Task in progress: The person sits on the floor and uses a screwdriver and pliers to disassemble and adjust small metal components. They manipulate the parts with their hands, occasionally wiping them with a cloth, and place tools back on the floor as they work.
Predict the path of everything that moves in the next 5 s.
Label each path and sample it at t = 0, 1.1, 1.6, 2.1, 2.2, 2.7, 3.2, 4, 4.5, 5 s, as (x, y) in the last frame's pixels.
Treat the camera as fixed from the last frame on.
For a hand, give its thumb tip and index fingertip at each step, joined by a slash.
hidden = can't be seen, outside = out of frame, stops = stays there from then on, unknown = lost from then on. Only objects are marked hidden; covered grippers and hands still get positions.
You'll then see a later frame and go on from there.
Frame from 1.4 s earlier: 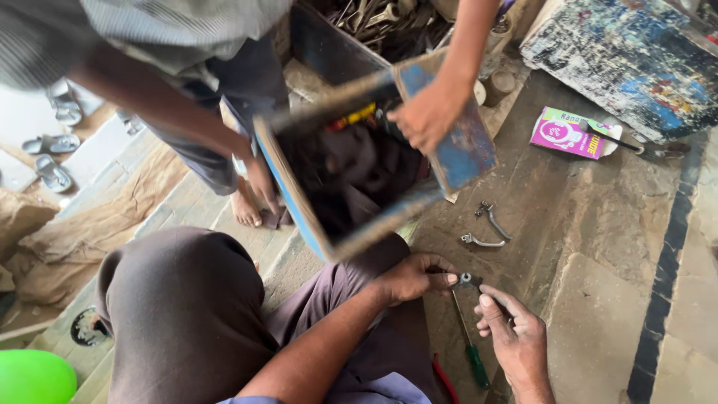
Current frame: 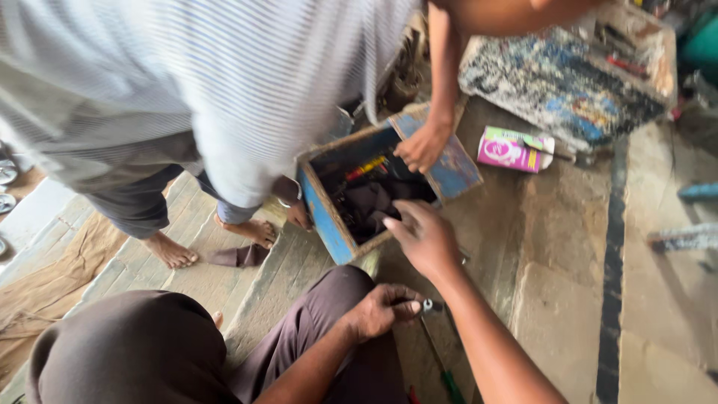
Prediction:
dark brown cloth: (376, 204) (575, 218) (543, 241) stops
reddish-brown sharpening stone: hidden (397, 216) (438, 200) (482, 182) (497, 173) (474, 180) stops
right hand: (390, 222)/(397, 202) (587, 251)/(600, 244) (377, 231)/(377, 213) (523, 182)/(529, 180) (528, 193)/(537, 188) (449, 201)/(450, 201) (397, 222)/(395, 196) (406, 223)/(390, 201) (405, 216)/(400, 212) (401, 214)/(393, 201)

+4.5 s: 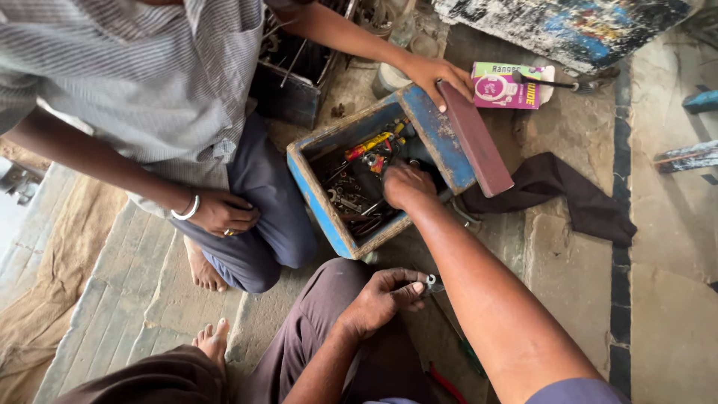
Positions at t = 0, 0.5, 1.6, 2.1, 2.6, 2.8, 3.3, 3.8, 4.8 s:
right hand: (400, 185)/(394, 180) (395, 183)/(385, 169) (368, 188)/(354, 184) (374, 181)/(366, 174) (367, 184)/(369, 182) (360, 158)/(360, 155) (395, 84)/(390, 80) (393, 177)/(392, 164) (359, 193)/(353, 179)

